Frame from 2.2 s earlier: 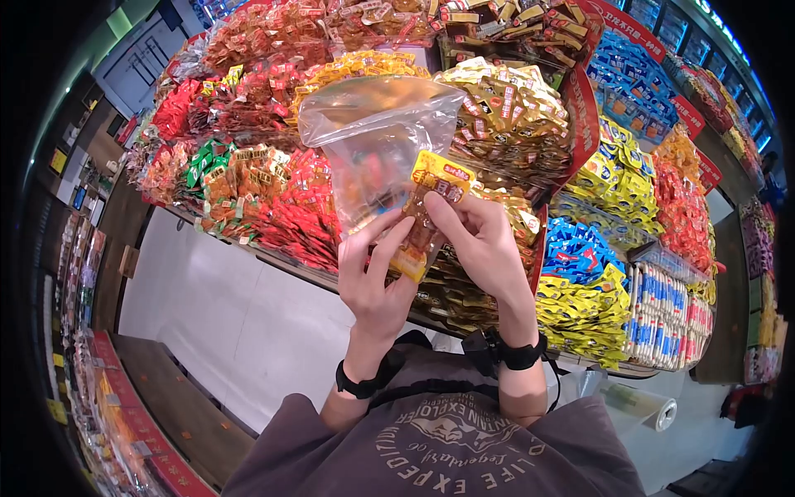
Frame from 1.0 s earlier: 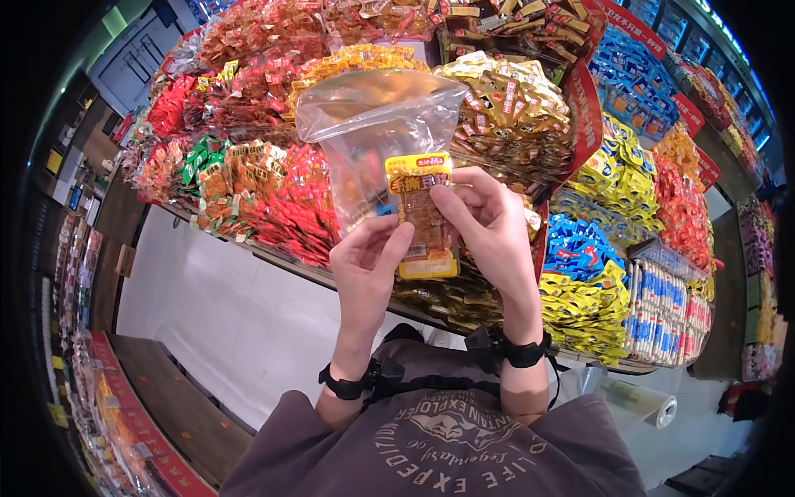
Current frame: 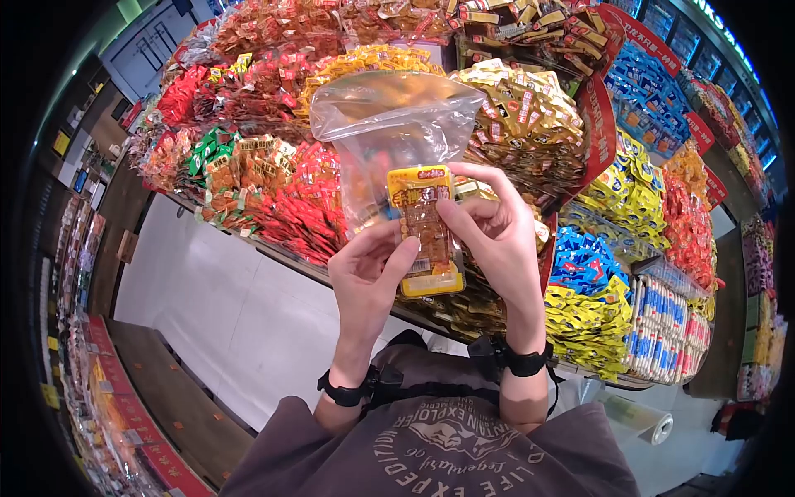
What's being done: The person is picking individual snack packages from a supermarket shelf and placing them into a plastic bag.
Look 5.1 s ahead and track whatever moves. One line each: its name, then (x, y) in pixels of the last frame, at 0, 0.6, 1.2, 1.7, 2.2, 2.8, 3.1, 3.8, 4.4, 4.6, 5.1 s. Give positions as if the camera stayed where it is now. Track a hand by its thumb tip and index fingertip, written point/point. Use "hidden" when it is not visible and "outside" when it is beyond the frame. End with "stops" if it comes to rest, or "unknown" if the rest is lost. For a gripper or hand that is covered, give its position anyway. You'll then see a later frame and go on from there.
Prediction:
yellow tofu snack packet: (426, 231) (430, 222) (448, 197) (453, 201) (437, 205) (437, 215) (449, 216) (433, 219) (442, 219) stops
left hand: (409, 238)/(402, 215) (414, 234)/(409, 212) (441, 231)/(430, 201) (426, 222)/(415, 201) (422, 228)/(408, 205) (429, 232)/(416, 203) (435, 231)/(422, 203) (405, 226)/(408, 209) (414, 227)/(416, 210) (419, 225)/(421, 209) (420, 230)/(420, 212)
right hand: (443, 203)/(451, 166) (451, 211)/(460, 179) (454, 224)/(463, 195) (471, 205)/(468, 188) (462, 202)/(464, 181) (463, 203)/(471, 164) (472, 205)/(480, 168) (455, 209)/(463, 178) (466, 206)/(470, 178) (472, 206)/(476, 178) (471, 208)/(480, 170)

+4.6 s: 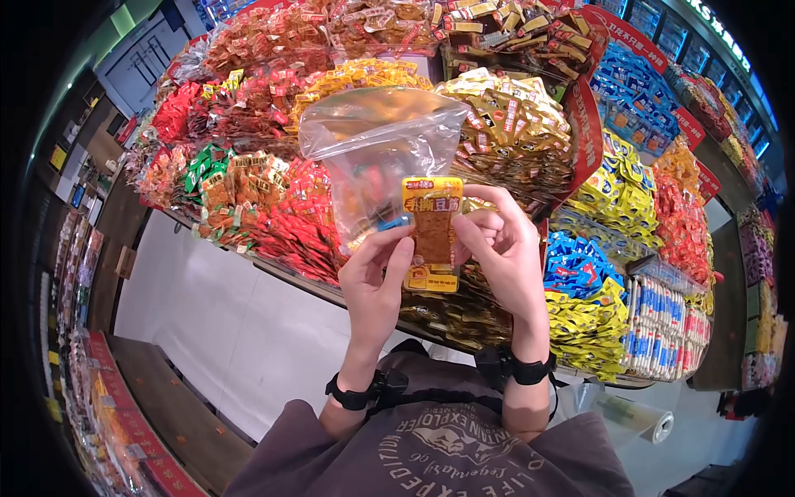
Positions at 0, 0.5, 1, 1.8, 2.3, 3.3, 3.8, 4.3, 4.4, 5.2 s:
yellow tofu snack packet: (432, 234) (431, 239) (416, 246) (412, 246) (427, 240) (396, 249) (353, 245) (366, 114) (356, 84) hidden
left hand: (407, 241)/(409, 225) (408, 245)/(408, 228) (390, 252)/(392, 238) (386, 251)/(387, 234) (401, 249)/(401, 232) (375, 247)/(373, 241) (335, 245)/(336, 241) (289, 226)/(297, 219) (278, 227)/(285, 217) (266, 235)/(272, 230)
right hand: (458, 220)/(461, 192) (457, 222)/(464, 184) (439, 227)/(447, 187) (435, 232)/(445, 191) (450, 230)/(455, 199) (413, 254)/(421, 238) (356, 245)/(375, 243) (349, 136)/(356, 121) (359, 86)/(366, 71) (312, 191)/(308, 171)

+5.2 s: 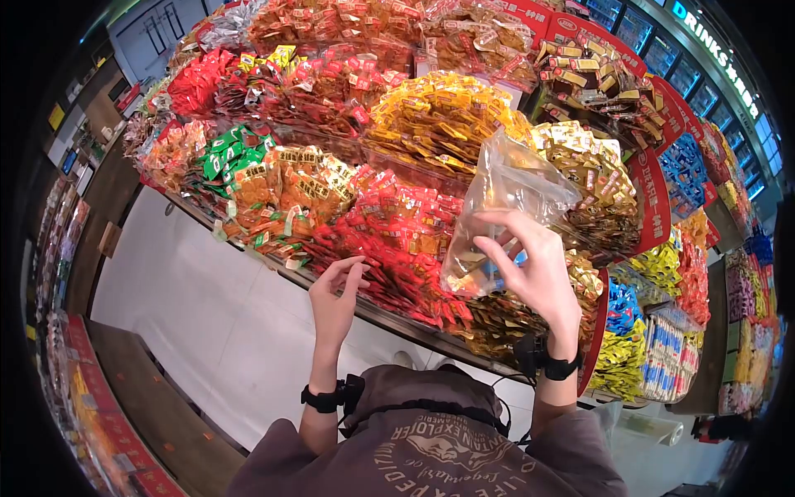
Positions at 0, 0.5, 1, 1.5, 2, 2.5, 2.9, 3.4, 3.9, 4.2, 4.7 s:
red tofu snack packet: hidden hidden hidden hidden hidden hidden (417, 222) (453, 275) (493, 283) (526, 290) (543, 303)
clear plastic bag with snacks: (507, 209) (505, 216) (504, 227) (520, 222) (534, 211) stops
left hand: (359, 263)/(363, 256) (452, 306)/(457, 290) (467, 307)/(469, 287) (474, 309)/(480, 284) (396, 278)/(397, 264) (387, 296)/(387, 283) (383, 285)/(382, 271) (434, 292)/(432, 284) (469, 300)/(466, 294) (503, 305)/(497, 300) (522, 319)/(518, 316)
right hand: (483, 240)/(481, 216) (544, 147)/(556, 152) (545, 183)/(542, 189) (576, 185)/(583, 173) (437, 243)/(441, 231) (388, 232)/(398, 225) (426, 198)/(430, 195) (471, 241)/(470, 230) (531, 248)/(521, 239) (560, 242)/(549, 229) (579, 262)/(566, 262)

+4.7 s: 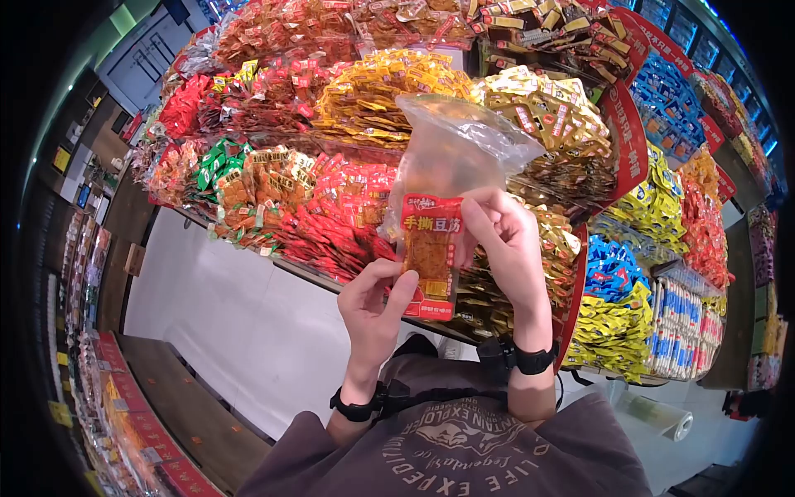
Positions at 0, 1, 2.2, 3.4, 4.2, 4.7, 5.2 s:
red tofu snack packet: (430, 256) (471, 272) (475, 261) (465, 266) (424, 275) (423, 271) (457, 276)
left hand: (412, 276)/(407, 273) (446, 292)/(443, 291) (451, 276)/(452, 273) (446, 287)/(444, 282) (405, 292)/(404, 287) (405, 293)/(403, 284) (435, 292)/(435, 285)
right hand: (463, 204)/(452, 207) (511, 222)/(501, 241) (519, 218)/(511, 229) (502, 225)/(491, 223) (455, 231)/(444, 223) (455, 236)/(442, 239) (497, 233)/(480, 226)

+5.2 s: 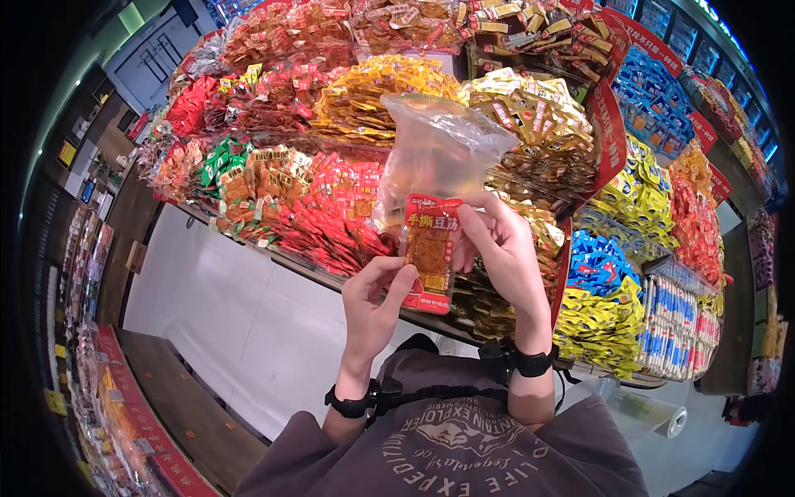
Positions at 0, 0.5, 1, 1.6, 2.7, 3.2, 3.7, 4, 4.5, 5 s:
red tofu snack packet: (429, 252) (414, 258) (426, 258) (439, 253) (418, 249) (429, 243) (425, 235) (407, 225) (429, 224) (434, 236)
left hand: (409, 268)/(410, 263) (398, 280)/(397, 276) (398, 268)/(406, 272) (421, 265)/(419, 256) (411, 274)/(406, 275) (419, 264)/(414, 268) (412, 255)/(412, 248) (398, 248)/(398, 235) (438, 275)/(428, 235) (424, 260)/(413, 241)
right hand: (463, 209)/(450, 206) (441, 216)/(429, 219) (454, 215)/(442, 220) (466, 211)/(455, 213) (443, 214)/(430, 215) (455, 207)/(443, 206) (450, 208)/(445, 200) (452, 211)/(460, 190) (428, 230)/(427, 201) (444, 239)/(446, 217)

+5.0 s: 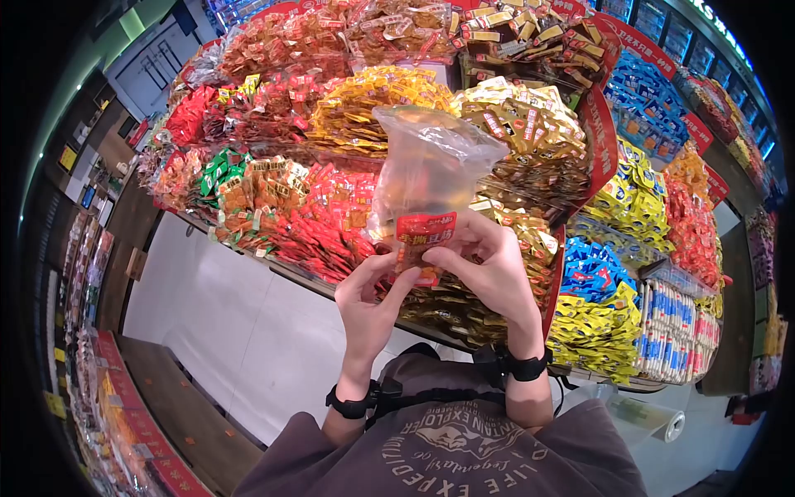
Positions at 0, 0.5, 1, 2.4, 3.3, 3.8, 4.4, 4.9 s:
red tofu snack packet: (424, 246) (426, 254) (426, 250) (462, 98) hidden hidden hidden hidden
left hand: (414, 270)/(404, 251) (415, 270)/(407, 251) (416, 270)/(408, 251) (423, 276)/(428, 261) (394, 278)/(393, 261) (348, 256)/(347, 239) (287, 223)/(288, 211) (293, 229)/(294, 219)
right hand: (432, 249)/(435, 228) (443, 234)/(453, 185) (442, 235)/(448, 192) (472, 83)/(482, 66) (335, 163)/(319, 151) (236, 211)/(217, 195) (407, 19)/(412, 9) (487, 36)/(491, 32)

